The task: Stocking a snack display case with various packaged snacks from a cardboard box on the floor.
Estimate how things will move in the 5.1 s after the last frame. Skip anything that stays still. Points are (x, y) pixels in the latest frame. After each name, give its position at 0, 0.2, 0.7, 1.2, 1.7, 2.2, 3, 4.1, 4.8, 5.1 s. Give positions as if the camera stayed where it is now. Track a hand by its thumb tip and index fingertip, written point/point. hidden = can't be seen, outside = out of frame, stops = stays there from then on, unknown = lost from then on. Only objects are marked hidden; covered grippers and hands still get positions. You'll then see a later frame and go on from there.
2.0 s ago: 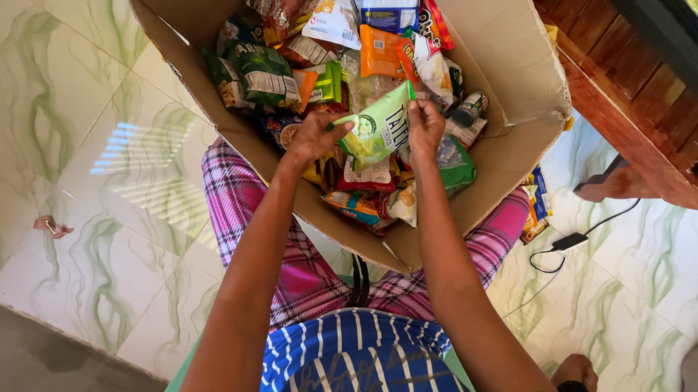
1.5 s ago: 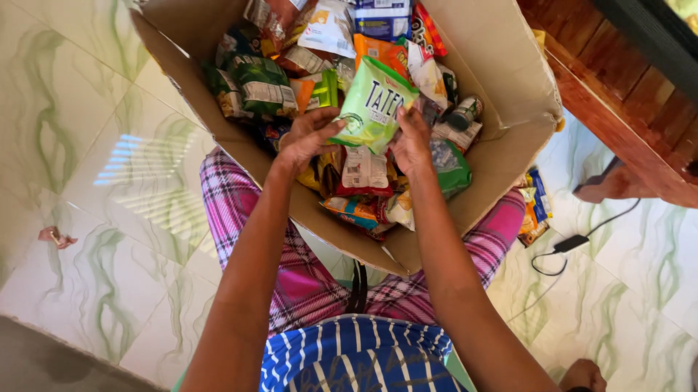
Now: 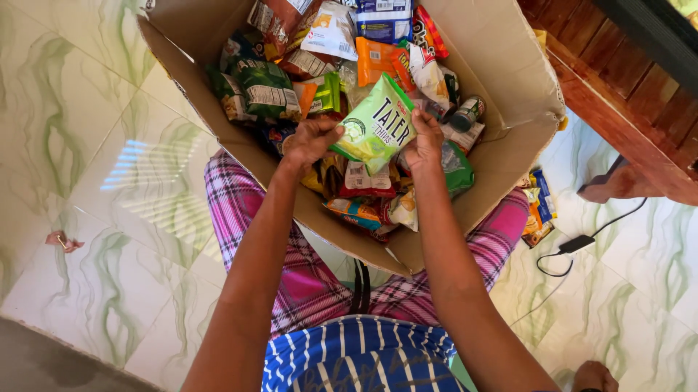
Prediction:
light green Tater Thins bag: (377, 123) (378, 127) (362, 131) (360, 115) (461, 70) outside hidden hidden hidden hidden
left hand: (343, 129)/(345, 130) (345, 139)/(347, 127) (346, 132)/(343, 121) (342, 113)/(340, 103) (408, 97)/(405, 49) outside unknown
right hand: (416, 110)/(419, 110) (414, 108)/(417, 108) (416, 100)/(411, 91) (379, 111)/(376, 102) (449, 93)/(469, 61) outside unknown

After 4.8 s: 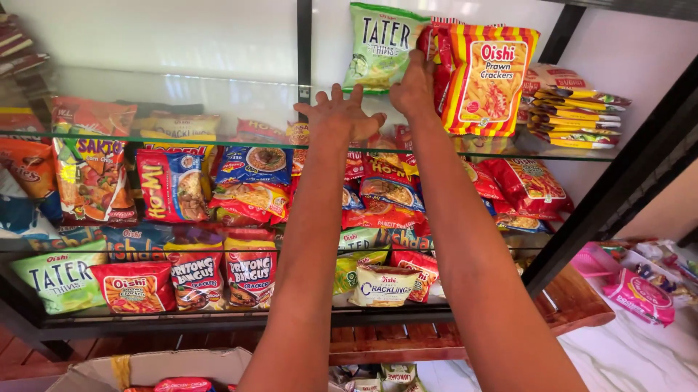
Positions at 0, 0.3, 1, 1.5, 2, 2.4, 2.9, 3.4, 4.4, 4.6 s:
light green Tater Thins bag: (383, 48) (382, 47) (376, 54) (373, 57) (384, 50) (382, 48) (375, 95) (375, 95) hidden hidden
left hand: (382, 119)/(356, 85) (384, 118)/(357, 85) (382, 117)/(354, 86) (381, 119)/(355, 87) (383, 118)/(355, 88) (381, 114)/(354, 84) (355, 127)/(350, 127) (285, 248)/(284, 212) outside outside
right hand: (397, 84)/(414, 47) (395, 95)/(400, 69) (390, 96)/(395, 67) (389, 89)/(383, 61) (394, 94)/(393, 74) (394, 96)/(400, 86) (370, 110)/(364, 103) (293, 214)/(280, 200) outside outside

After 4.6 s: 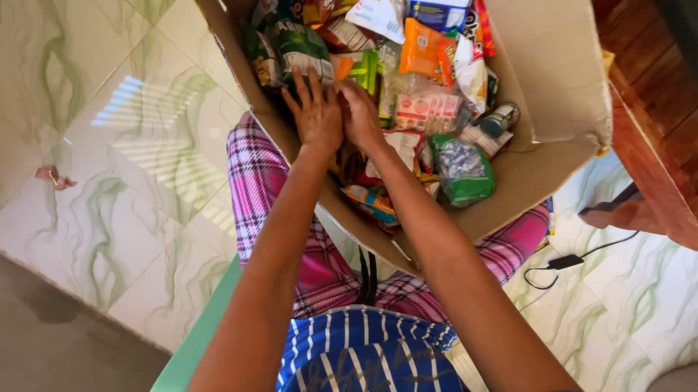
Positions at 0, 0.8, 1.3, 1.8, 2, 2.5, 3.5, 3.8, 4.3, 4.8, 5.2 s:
green Mang Juan chicharron bag: (302, 54) (312, 54) (408, 137) (409, 150) (406, 152) (419, 136) (429, 115) (423, 108) (419, 96) (422, 127) (430, 134)
left hand: (332, 107)/(327, 80) (307, 80)/(302, 72) (392, 103)/(387, 102) (379, 99)/(382, 99) (368, 94)/(372, 96) (402, 110)/(390, 103) (403, 109)/(391, 99) (399, 107)/(385, 89) (391, 110)/(376, 84) (383, 137)/(381, 103) (402, 108)/(390, 87)
right hand: (348, 106)/(340, 79) (336, 86)/(333, 59) (433, 117)/(421, 106) (431, 109)/(422, 111) (434, 110)/(421, 109) (433, 110)/(428, 104) (453, 104)/(441, 105) (441, 108)/(432, 119) (422, 121)/(431, 101) (438, 116)/(440, 98) (445, 111)/(443, 110)

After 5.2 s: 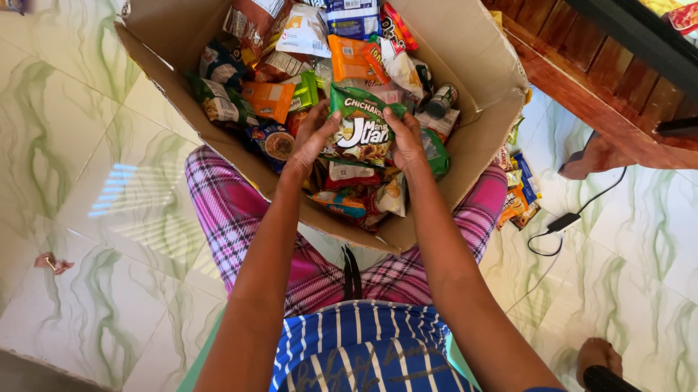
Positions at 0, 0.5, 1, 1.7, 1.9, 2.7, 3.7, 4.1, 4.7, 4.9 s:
green Mang Juan chicharron bag: (362, 126) (355, 134) (346, 128) (348, 119) (349, 124) (412, 74) hidden hidden hidden hidden
left hand: (341, 114)/(330, 101) (335, 112)/(334, 109) (313, 106)/(322, 113) (313, 99)/(322, 108) (318, 104)/(322, 113) (412, 79)/(395, 45) unknown
right hand: (387, 110)/(386, 110) (379, 111)/(374, 113) (380, 110)/(387, 100) (367, 119)/(363, 108) (373, 118)/(369, 117) (445, 86)/(456, 63) unknown

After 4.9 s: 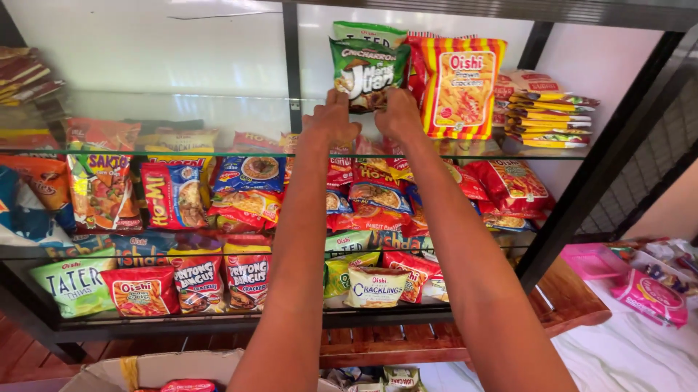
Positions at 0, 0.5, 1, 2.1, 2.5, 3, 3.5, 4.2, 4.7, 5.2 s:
left hand: (359, 129)/(343, 93) (360, 129)/(344, 93) (355, 110)/(347, 86) outside outside outside outside outside outside outside
right hand: (379, 111)/(388, 97) (384, 108)/(386, 85) (387, 110)/(385, 101) (190, 367)/(159, 361) outside outside outside outside (265, 379)/(262, 383) outside

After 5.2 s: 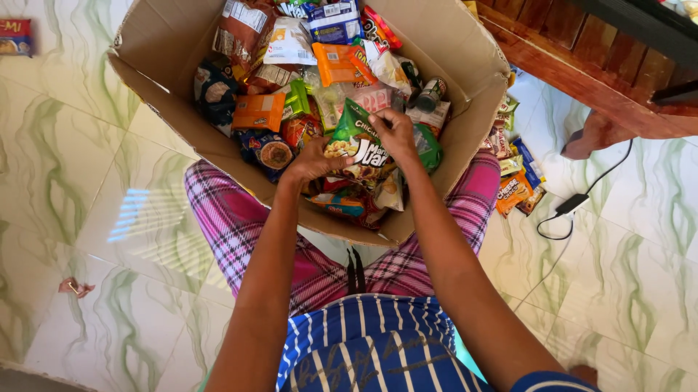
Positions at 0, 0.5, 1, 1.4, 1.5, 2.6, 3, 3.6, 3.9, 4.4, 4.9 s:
green Mang Juan chicharron bag: (359, 142) (323, 104) (321, 103) (324, 99) (324, 98) (317, 97) (324, 102) (338, 127) (341, 144) (338, 140) (347, 137)
left hand: (354, 161)/(349, 146) (319, 119)/(316, 118) (316, 117)/(312, 113) (324, 121)/(321, 109) (323, 121)/(321, 110) (326, 122)/(306, 110) (334, 129)/(314, 109) (296, 113)/(285, 100) (313, 112)/(315, 112) (296, 109)/(294, 121) (316, 120)/(319, 128)
right hand: (369, 117)/(370, 120) (376, 106)/(374, 115) (358, 120)/(359, 130) (348, 129)/(346, 130) (347, 129)/(346, 129) (364, 114)/(369, 118) (368, 119)/(374, 114) (370, 117)/(372, 115) (371, 115)/(370, 110) (373, 105)/(374, 108) (388, 101)/(386, 105)

